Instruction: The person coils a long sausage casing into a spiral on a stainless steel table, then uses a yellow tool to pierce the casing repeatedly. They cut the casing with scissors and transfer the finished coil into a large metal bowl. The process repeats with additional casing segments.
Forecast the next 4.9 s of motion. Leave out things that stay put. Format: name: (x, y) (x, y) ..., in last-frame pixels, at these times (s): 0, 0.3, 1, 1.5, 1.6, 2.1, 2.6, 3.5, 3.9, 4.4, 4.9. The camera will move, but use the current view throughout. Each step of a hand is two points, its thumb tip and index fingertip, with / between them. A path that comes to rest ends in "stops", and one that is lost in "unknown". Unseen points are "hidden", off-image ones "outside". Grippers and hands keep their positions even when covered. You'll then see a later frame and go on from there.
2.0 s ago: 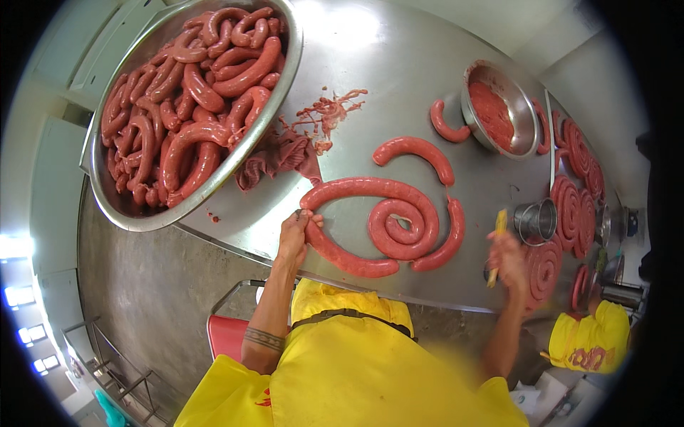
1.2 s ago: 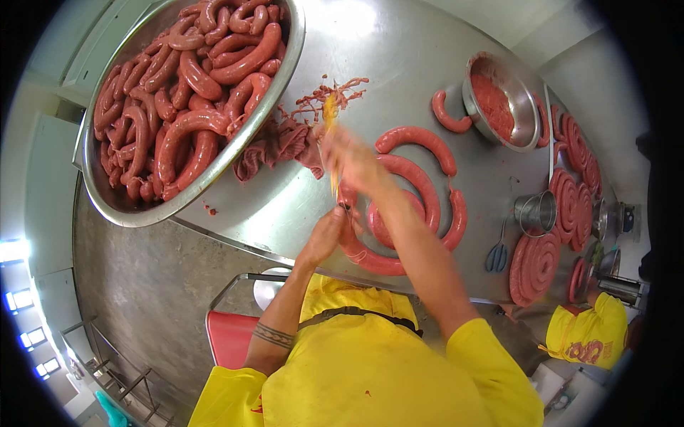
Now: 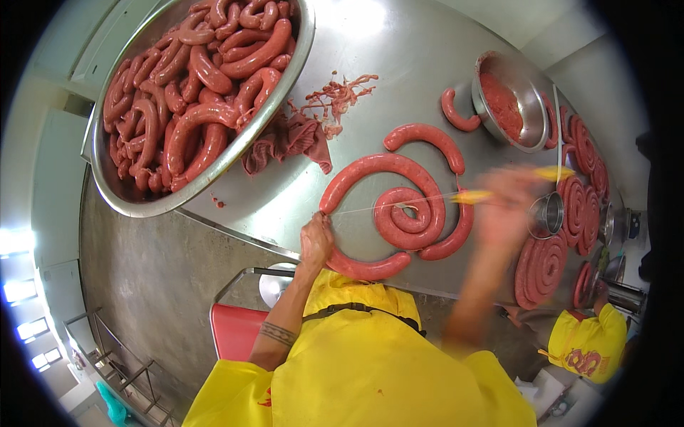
long red sausage being tied into links: (425, 184) (423, 186) (436, 206) (423, 211) (428, 212) (432, 217) (449, 228) (457, 230) (453, 228) (443, 223) (462, 229)
yellow twine needle tool: (511, 186) (415, 221) (542, 211) (476, 190) (480, 168) (574, 262) (444, 364) (523, 335) (499, 291) (527, 344) (495, 266)
left hand: (323, 217)/(325, 220) (312, 213)/(317, 215) (351, 231)/(352, 236) (403, 258)/(410, 263) (422, 252)/(431, 256) (432, 267)/(434, 258) (462, 276)/(463, 279) (473, 275)/(469, 274) (464, 264)/(464, 264) (461, 268)/(459, 272) (472, 269)/(469, 273)
right hand: (486, 170)/(475, 160) (418, 221)/(413, 210) (548, 200)/(539, 201) (457, 194)/(477, 186) (464, 175)/(480, 166) (580, 261)/(576, 252) (452, 358)/(454, 352) (533, 337)/(531, 336) (494, 293)/(498, 286) (520, 331)/(521, 326) (497, 272)/(497, 266)

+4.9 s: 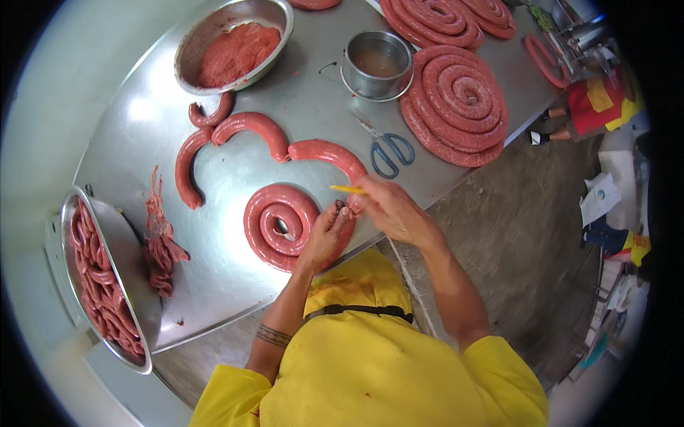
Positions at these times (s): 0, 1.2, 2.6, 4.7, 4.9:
long red sausage being tied into links: (291, 196) (298, 170) (272, 193) (257, 208) (254, 197)
yellow twine needle tool: (358, 191) (356, 165) (307, 192) (193, 252) (245, 113)
left hand: (349, 212)/(352, 216) (276, 198)/(282, 203) (244, 254)/(257, 256) (222, 264)/(227, 263) (225, 262)/(228, 260)
right hand: (366, 194)/(364, 187) (343, 172)/(362, 164) (306, 172)/(300, 181) (193, 257)/(197, 254) (229, 133)/(227, 141)

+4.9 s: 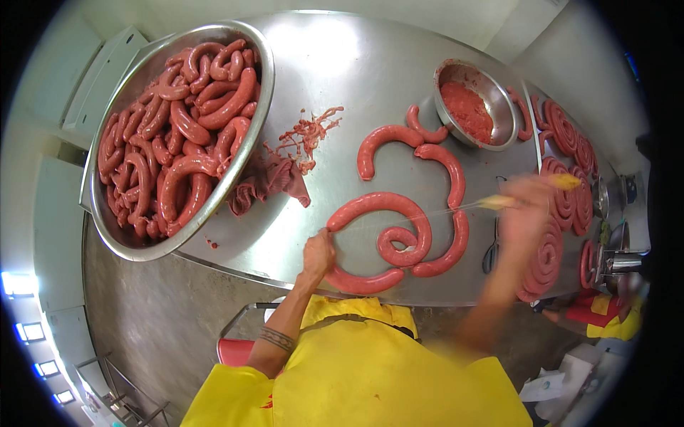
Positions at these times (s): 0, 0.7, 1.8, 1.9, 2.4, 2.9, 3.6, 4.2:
long red sausage being tied into links: (411, 210) (409, 225) (399, 218) (392, 193) (397, 217) (395, 216) (389, 219) (400, 226)
yellow twine needle tool: (529, 192) (356, 198) (354, 206) (403, 190) (347, 208) (508, 170) (312, 219) (461, 254)
left hand: (332, 232)/(332, 233) (314, 233)/(317, 238) (319, 231)/(319, 231) (330, 238)/(327, 236) (302, 231)/(302, 233) (324, 245)/(323, 248) (296, 246)/(300, 250) (308, 245)/(303, 237)
right hand: (502, 184)/(499, 186) (367, 195)/(360, 192) (359, 211)/(355, 205) (427, 186)/(419, 186) (354, 223)/(349, 210) (498, 151)/(494, 159) (315, 232)/(311, 231) (473, 241)/(462, 244)

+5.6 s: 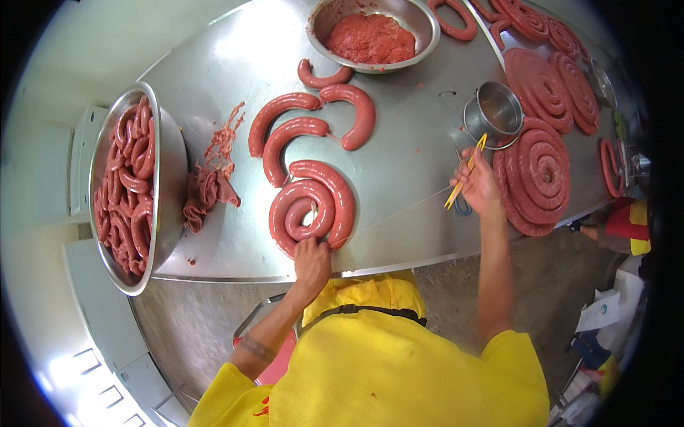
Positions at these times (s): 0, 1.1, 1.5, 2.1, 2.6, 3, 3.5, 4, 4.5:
yellow twine needle tool: (466, 172) (424, 185) (414, 260) (472, 246) (352, 208) (429, 253) (460, 171) (336, 218) (416, 259)
left hand: (329, 251)/(327, 247) (354, 224)/(359, 230) (349, 231)/(349, 229) (355, 232)/(360, 235) (350, 233)/(355, 239) (344, 231)/(349, 233) (360, 234)/(365, 236) (338, 224)/(337, 222) (349, 226)/(348, 226)
right hand: (481, 150)/(468, 154) (427, 182)/(418, 179) (404, 250)/(403, 241) (463, 233)/(460, 234) (362, 218)/(358, 207) (423, 236)/(424, 229) (426, 189)/(420, 184) (353, 223)/(345, 216) (411, 239)/(411, 238)

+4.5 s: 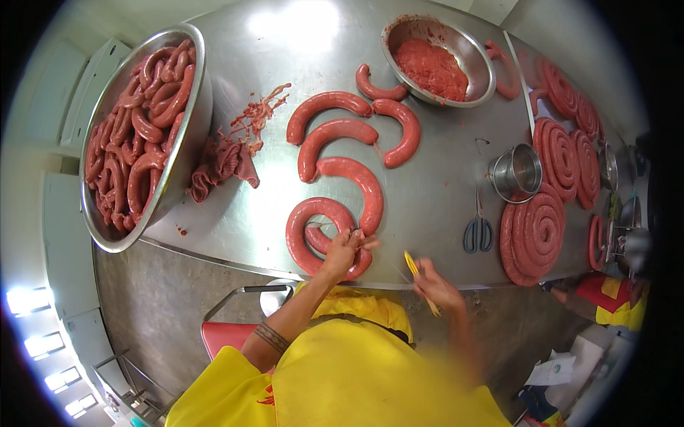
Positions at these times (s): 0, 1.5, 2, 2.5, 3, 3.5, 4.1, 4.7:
long red sausage being tied into links: (344, 168) (363, 183) (395, 175) (363, 189) stops
yellow twine needle tool: (421, 283) (412, 195) (337, 292) (368, 269) (295, 230) (412, 201) (327, 220) (279, 210)
left hand: (364, 238)/(362, 237) (343, 221)/(348, 221) (328, 229)/(338, 232) (329, 244)/(341, 252) (304, 221)/(322, 226) (302, 220)/(316, 230) (299, 215)/(307, 218) (289, 217)/(293, 214)
right hand: (422, 264)/(420, 262) (400, 210)/(418, 193) (341, 293)/(337, 287) (360, 267)/(352, 271) (290, 226)/(284, 230) (406, 194)/(396, 194) (343, 223)/(340, 218) (291, 215)/(291, 207)

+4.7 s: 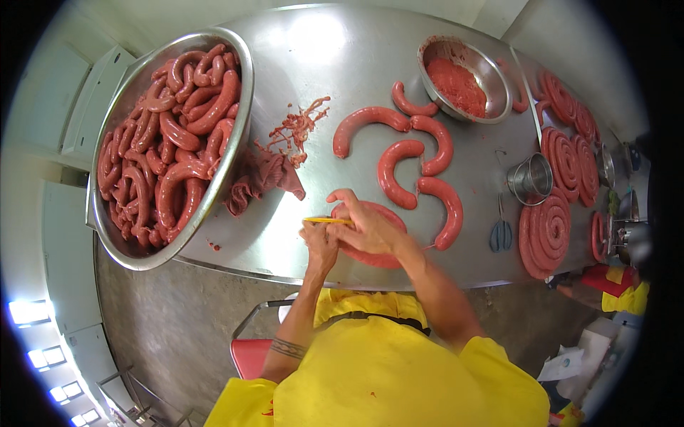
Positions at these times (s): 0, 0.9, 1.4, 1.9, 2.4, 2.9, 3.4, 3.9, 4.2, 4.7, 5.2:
long red sausage being tied into links: (402, 197) (399, 196) (402, 196) (399, 196) (400, 198) (392, 199) (400, 185) (387, 199) (403, 201) (396, 194) (398, 201)
yellow twine needle tool: (333, 221) (345, 211) (466, 235) (340, 207) (481, 209) (460, 275) (501, 255) (540, 210) (535, 256) (431, 237) (462, 254)
left hand: (335, 228)/(338, 225) (328, 225)/(324, 224) (324, 220)/(329, 221) (316, 231)/(319, 235) (320, 247)/(318, 245) (452, 244)/(441, 237) (393, 125)/(386, 125) (413, 267)/(409, 265) (419, 245)/(423, 247) (408, 244)/(406, 244) (431, 254)/(430, 261)
right hand: (347, 226)/(345, 217) (349, 216)/(344, 202) (460, 226)/(456, 229) (356, 200)/(350, 190) (491, 195)/(484, 198) (467, 265)/(461, 268) (507, 247)/(501, 248) (547, 202)/(540, 202) (538, 246)/(531, 247) (427, 244)/(424, 230) (456, 252)/(448, 252)

